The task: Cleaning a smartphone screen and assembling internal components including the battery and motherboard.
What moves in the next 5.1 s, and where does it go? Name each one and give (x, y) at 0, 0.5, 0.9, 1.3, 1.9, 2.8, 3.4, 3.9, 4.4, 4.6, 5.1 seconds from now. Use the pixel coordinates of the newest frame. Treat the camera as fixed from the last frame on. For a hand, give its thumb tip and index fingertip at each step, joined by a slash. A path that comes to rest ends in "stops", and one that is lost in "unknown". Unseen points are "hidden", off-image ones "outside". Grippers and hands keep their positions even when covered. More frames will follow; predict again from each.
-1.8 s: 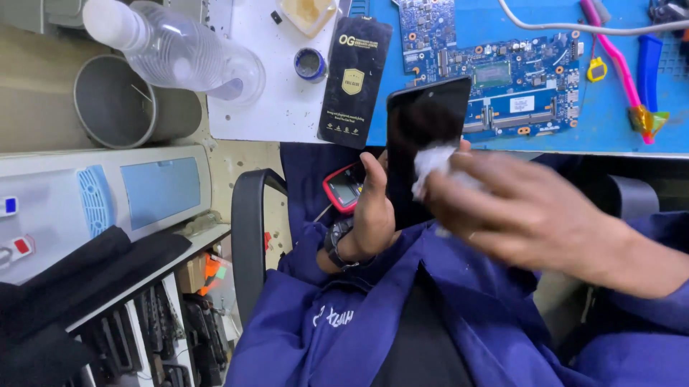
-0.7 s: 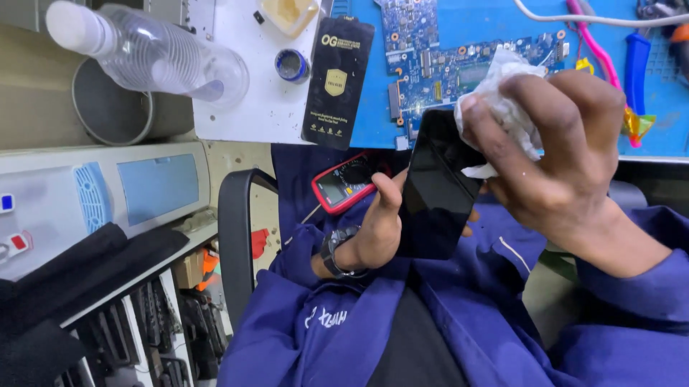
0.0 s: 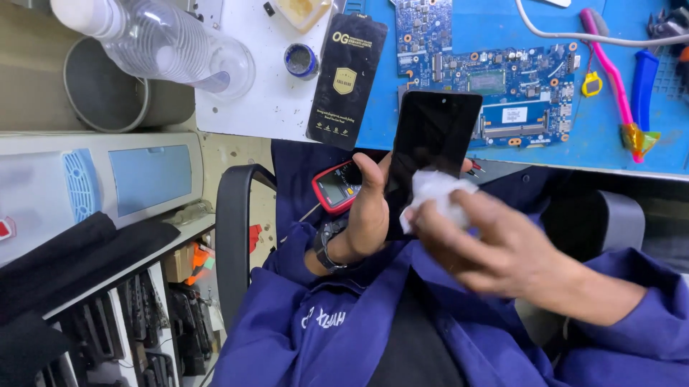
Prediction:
black smartphone screen assembly: (428, 156) (437, 144) (420, 152) (443, 168) (449, 165) (432, 168) (423, 180) (437, 184) (426, 143) (419, 140) (436, 156)
crumpled white tissue: (435, 197) (429, 176) (465, 178) (516, 159) (553, 142) (578, 156) (543, 165) (469, 205) (606, 174) (582, 159) (442, 172)
left hand: (356, 154)/(454, 153) (355, 155)/(446, 142) (364, 152)/(457, 150) (391, 159)/(475, 154) (423, 164)/(437, 137) (416, 160)/(424, 110) (426, 219)/(458, 114) (439, 226)/(492, 136) (353, 128)/(423, 91) (357, 127)/(426, 90) (389, 150)/(426, 133)
right hand: (439, 206)/(418, 211) (427, 192)/(404, 188) (471, 196)/(449, 199) (522, 164)/(521, 137) (574, 146)/(587, 115) (598, 143)/(624, 126) (553, 173)/(580, 142) (479, 233)/(493, 202) (627, 176)/(609, 144) (616, 203)/(614, 132) (456, 202)/(449, 185)

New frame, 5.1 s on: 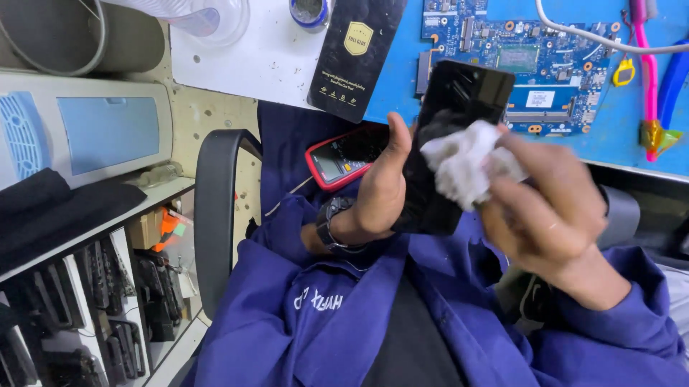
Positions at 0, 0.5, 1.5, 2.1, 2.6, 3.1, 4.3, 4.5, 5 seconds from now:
black smartphone screen assembly: (450, 140) (443, 170) (419, 124) (468, 137) (493, 160) (470, 169) (457, 177) (459, 173) (448, 141)
crumpled white tissue: (467, 161) (474, 121) (441, 174) (436, 182) (465, 212) (582, 169) (518, 154) (523, 152) (442, 188)
left hand: (399, 128)/(441, 113) (406, 112)/(457, 78) (339, 110)/(413, 42) (471, 219)/(466, 94) (479, 249)/(497, 121) (459, 264)/(482, 112) (480, 278)/(492, 131) (475, 278)/(495, 144) (395, 135)/(462, 136)
right hand: (480, 196)/(473, 176) (485, 171)/(468, 146) (445, 202)/(448, 194) (487, 190)/(458, 176) (512, 218)/(494, 214) (581, 171)/(633, 170) (559, 165)/(503, 156) (558, 161)/(511, 144) (439, 230)/(427, 206)

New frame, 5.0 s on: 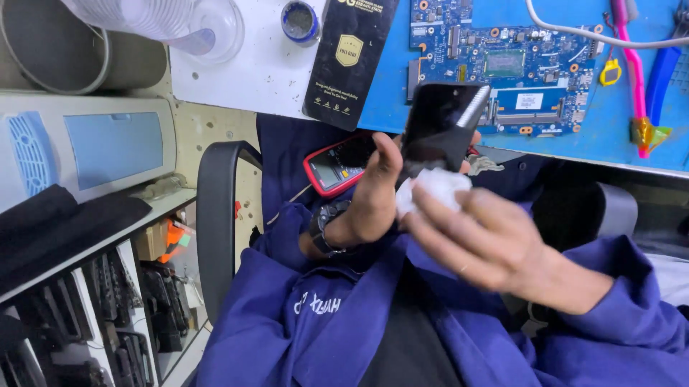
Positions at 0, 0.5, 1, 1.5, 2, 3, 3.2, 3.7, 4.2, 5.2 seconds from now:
black smartphone screen assembly: (437, 145) (453, 140) (424, 137) (409, 134) (394, 139) (393, 146) (395, 141) (373, 117) (379, 128) (393, 130)
crumpled white tissue: (433, 191) (441, 169) (455, 146) (409, 214) (431, 204) (522, 203) (532, 201) (487, 210) (477, 185) (507, 212)
left hand: (385, 141)/(452, 139) (347, 175)/(455, 142) (365, 153)/(454, 141) (359, 138)/(415, 128) (329, 118)/(441, 115) (327, 107)/(428, 98) (330, 105)/(428, 93) (317, 94)/(397, 70) (311, 102)/(405, 79) (376, 141)/(384, 68)
right hand: (432, 232)/(420, 209) (426, 197)/(409, 196) (449, 174)/(432, 160) (403, 246)/(386, 236) (431, 217)/(412, 214) (552, 218)/(506, 196) (550, 224)/(514, 197) (540, 237)/(484, 204) (513, 210)/(487, 179) (508, 230)/(503, 184)

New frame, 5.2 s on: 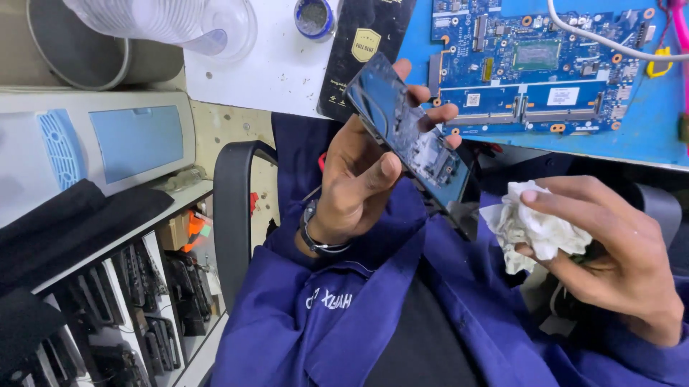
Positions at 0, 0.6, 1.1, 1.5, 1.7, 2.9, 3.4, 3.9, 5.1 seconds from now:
black smartphone screen assembly: (411, 142) (423, 167) (403, 156) (386, 158) (343, 153) (250, 137) (256, 133) (342, 144) (575, 148)
crumpled white tissue: (533, 226) (530, 238) (567, 224) (508, 225) (576, 214) hidden hidden hidden hidden
left hand: (392, 155)/(403, 73) (431, 184)/(415, 108) (418, 168)/(387, 97) (443, 203)/(384, 115) (380, 192)/(329, 94) (267, 190)/(256, 72) (282, 188)/(253, 54) (365, 204)/(345, 92) (476, 141)/(478, 58)
right hand: (533, 244)/(529, 196) (513, 237)/(517, 222) (556, 225)/(588, 198) (505, 249)/(513, 224) (562, 221)/(582, 195) unknown

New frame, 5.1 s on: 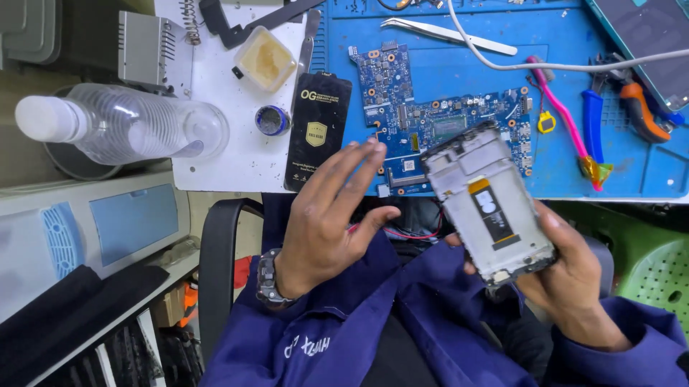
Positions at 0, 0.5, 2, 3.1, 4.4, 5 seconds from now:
black smartphone screen assembly: (490, 204) (575, 242) (605, 262) (584, 215) (436, 151) (424, 151)
blue laptop motherboard: (441, 127) (457, 137) outside hidden hidden hidden
left hand: (402, 211)/(387, 153) (451, 200)/(481, 113) outside (386, 188)/(379, 127) (403, 191)/(396, 146) (398, 188)/(396, 160)
right hand: (547, 213)/(492, 189) (662, 274)/(573, 216) outside/(609, 239) (646, 240)/(578, 208) (452, 220)/(475, 142) (447, 228)/(468, 162)

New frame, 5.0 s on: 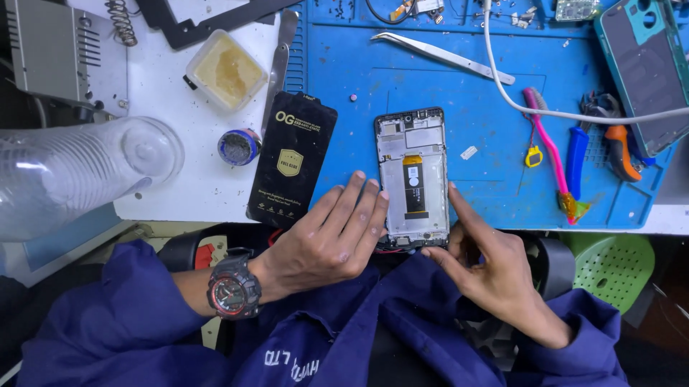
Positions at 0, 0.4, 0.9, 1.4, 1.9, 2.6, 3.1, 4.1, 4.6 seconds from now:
black OG screen protector: (291, 161) (291, 161) (291, 161) (291, 161) (291, 161) (291, 161) (291, 161) (287, 193) (308, 188)
left hand: (388, 227)/(384, 194) (389, 224)/(385, 195) (334, 171)/(313, 135) (335, 209)/(315, 171) (327, 210)/(298, 172) (319, 211)/(282, 179) (358, 292)/(342, 262) (225, 256)/(258, 226) (321, 260)/(324, 221)
right hand: (429, 253)/(454, 189) (432, 253)/(453, 188) (472, 264)/(486, 221) outside outside (452, 323)/(452, 289) (436, 321)/(431, 288) (444, 310)/(441, 276) (452, 315)/(449, 280)

